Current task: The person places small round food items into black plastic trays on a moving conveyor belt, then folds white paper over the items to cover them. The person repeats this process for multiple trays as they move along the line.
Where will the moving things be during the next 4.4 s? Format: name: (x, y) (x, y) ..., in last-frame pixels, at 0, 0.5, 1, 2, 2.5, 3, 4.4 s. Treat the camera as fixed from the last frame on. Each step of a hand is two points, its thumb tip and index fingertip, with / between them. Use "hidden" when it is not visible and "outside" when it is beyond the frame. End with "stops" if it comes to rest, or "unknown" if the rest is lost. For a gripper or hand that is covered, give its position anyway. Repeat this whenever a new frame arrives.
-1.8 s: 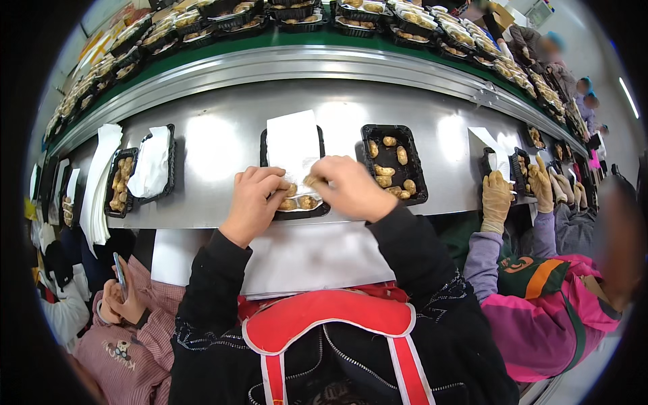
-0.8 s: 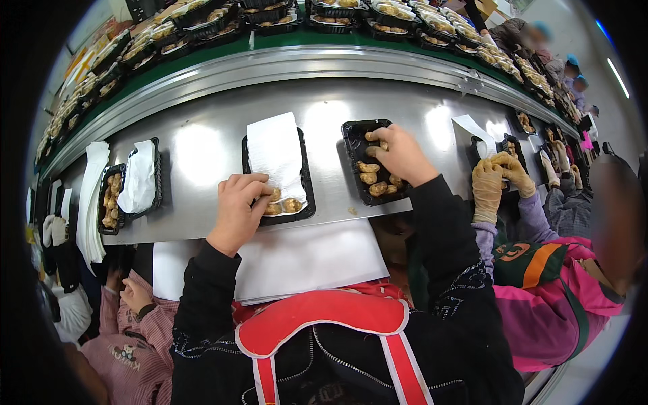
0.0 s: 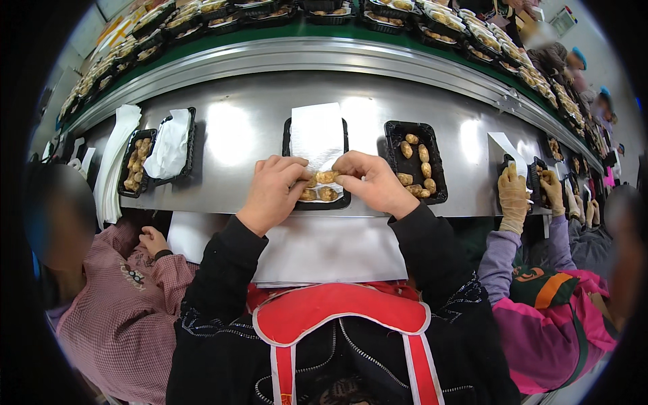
long curved tan tuber: (326, 177) (335, 164) (411, 167) (374, 158) (415, 165) stops
small tan tuber: (415, 190) (415, 190) (415, 190) (415, 190) (415, 190) (412, 191) (325, 180)
right hand: (340, 181)/(335, 174) (350, 173)/(347, 164) (424, 165)/(423, 159) (376, 161)/(368, 146) (420, 171)/(422, 165) (422, 193)/(422, 190) (332, 182)/(327, 175)

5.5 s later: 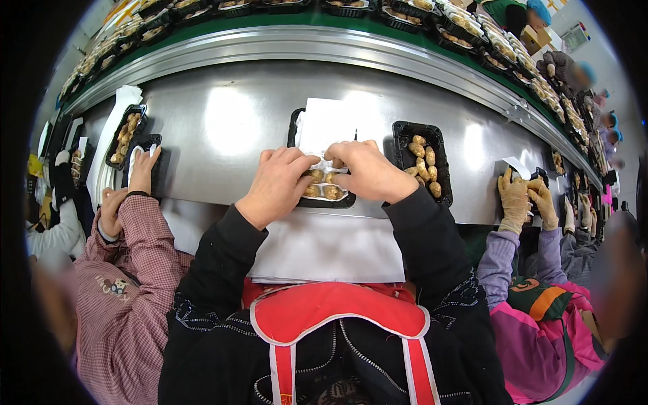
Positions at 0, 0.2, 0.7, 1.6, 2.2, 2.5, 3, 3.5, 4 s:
long curved tan tuber: (422, 169) (422, 169) (422, 169) (422, 169) (422, 169) (422, 169) (422, 169) (403, 138) (308, 157)
left hand: (305, 179)/(315, 162) (306, 181)/(311, 169) (306, 183)/(309, 172) (309, 183)/(317, 172) (309, 183)/(319, 174) (307, 182)/(318, 173) (304, 181)/(315, 172) (305, 184)/(317, 173) (306, 182)/(307, 174)
right hand: (338, 178)/(333, 168) (340, 178)/(333, 166) (342, 181)/(335, 171) (342, 181)/(336, 173) (344, 176)/(337, 167) (368, 151)/(366, 141) (432, 165)/(431, 161) (412, 143)/(405, 129) (325, 164)/(315, 157)

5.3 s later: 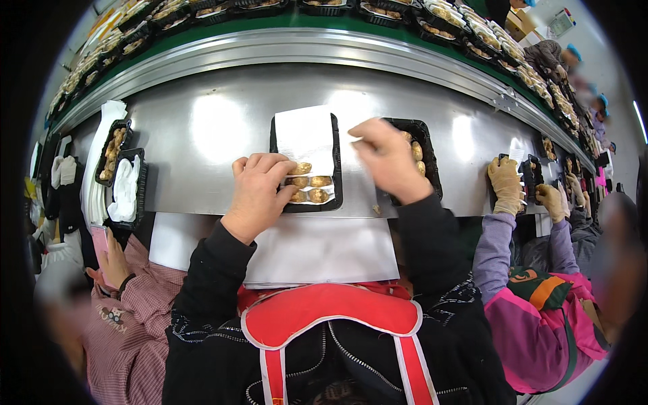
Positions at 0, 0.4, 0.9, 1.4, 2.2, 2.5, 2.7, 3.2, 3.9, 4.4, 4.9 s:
short tan tuber: hidden (396, 170) (335, 148) (317, 163) stops
left hand: (290, 186)/(292, 168) (288, 186)/(291, 167) (289, 187)/(290, 168) (289, 184)/(290, 168) (290, 171)/(301, 151) (291, 169)/(299, 142) (292, 170)/(301, 146) (291, 172)/(302, 148) (291, 175)/(307, 144) (290, 174)/(305, 147) (292, 173)/(301, 163)
right hand: (355, 146)/(350, 137) (397, 171)/(393, 162) (338, 153)/(333, 144) (321, 165)/(322, 162) (325, 166)/(320, 160) (326, 164)/(318, 156) (325, 164)/(318, 158) (327, 153)/(322, 139) (321, 148)/(318, 116) (324, 143)/(323, 104) (333, 149)/(326, 127)

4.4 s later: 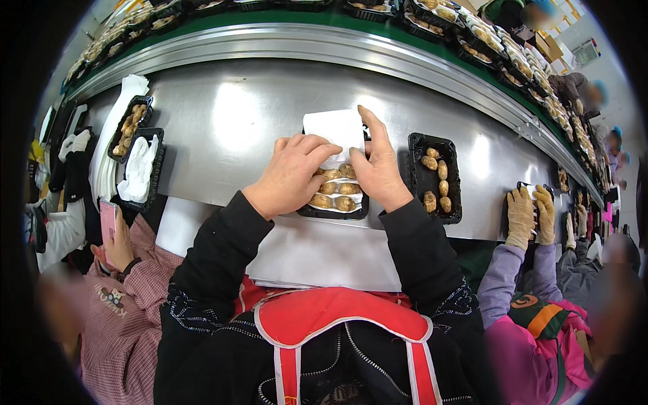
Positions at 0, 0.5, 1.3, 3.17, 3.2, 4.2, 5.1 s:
white paper liner: (337, 142) (337, 146) (338, 146) (338, 127) (337, 128) (334, 133) (337, 147)
oval tan tuber: (429, 162) (429, 162) (429, 162) (329, 154) (328, 154) stops
plump knobbly tan tuber: (430, 201) (430, 201) (430, 201) (430, 201) (430, 201) (430, 201) (419, 168)
left hand: (317, 177)/(337, 152) (320, 176)/(331, 168) (317, 178)/(336, 165) (317, 176)/(323, 159) stops
right hand: (355, 150)/(360, 111) (365, 159)/(361, 135) (356, 174)/(348, 167) (334, 157)/(328, 149) (335, 158)/(328, 150) (341, 155)/(342, 151) (424, 168)/(422, 170)

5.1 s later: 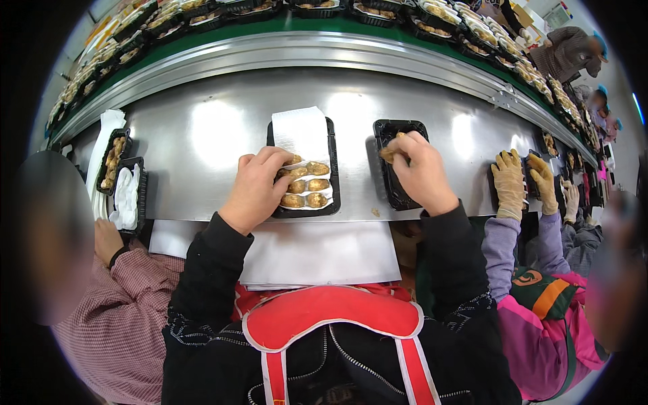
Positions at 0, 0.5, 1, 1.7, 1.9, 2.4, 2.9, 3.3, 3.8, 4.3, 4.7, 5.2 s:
white paper liner: (303, 147) (303, 146) (304, 146) (300, 138) (303, 137) (303, 139) (304, 135) (301, 140) (300, 140) (302, 136) stops
plump knobbly tan tuber: (388, 154) (341, 164) (347, 164) (310, 154) stops
left hand: (286, 177)/(290, 161) (286, 178)/(291, 160) (287, 179)/(292, 161) (286, 179)/(292, 162) (286, 180)/(293, 161) (285, 174)/(289, 161) (290, 161)/(299, 142) (288, 160)/(296, 139) (282, 141)/(292, 115) (278, 150)/(292, 139) (289, 161)/(296, 146) (289, 162)/(297, 153)
right hand: (393, 153)/(392, 155) (375, 154)/(370, 146) (358, 167)/(352, 158) (325, 158)/(315, 147) (326, 158)/(319, 151) (319, 160)/(319, 156) (319, 162)/(317, 153) (319, 159)/(310, 139) (321, 160)/(311, 138) (321, 162)/(316, 148) (319, 161)/(313, 145) (320, 162)/(317, 151)

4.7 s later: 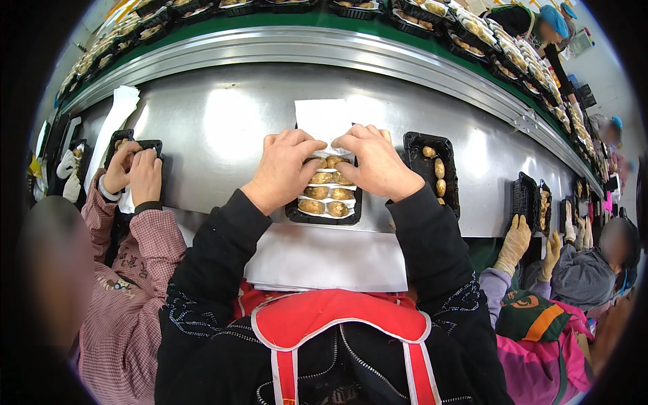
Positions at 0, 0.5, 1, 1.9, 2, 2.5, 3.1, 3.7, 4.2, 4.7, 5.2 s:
white paper liner: (326, 137) (325, 136) (331, 137) (328, 138) (328, 138) (325, 120) (329, 122) (332, 125) (338, 141) stops
oblong tan tuber: (439, 167) (439, 167) (439, 167) (436, 165) (436, 164) (324, 139) (321, 148) stops
slim tan tuber: (440, 187) (440, 187) (440, 187) (440, 187) (440, 187) (440, 187) (440, 187) (440, 187) (439, 185) (438, 182) (383, 146)
left hand: (313, 163)/(322, 148) (312, 164)/(321, 155) (317, 164)/(328, 160) (311, 162)/(322, 157) (314, 162)/(324, 157) (316, 162)/(327, 160) (314, 163)/(315, 144) (314, 163)/(321, 149) stops
right hand: (343, 166)/(339, 149) (343, 168)/(342, 156) (343, 170)/(344, 161) (434, 172)/(441, 163) (437, 171)/(442, 162) (329, 143)/(326, 138) (330, 151)/(323, 144) (333, 156)/(331, 148) (409, 140)/(408, 137) (440, 183)/(443, 177) (377, 149)/(377, 143)

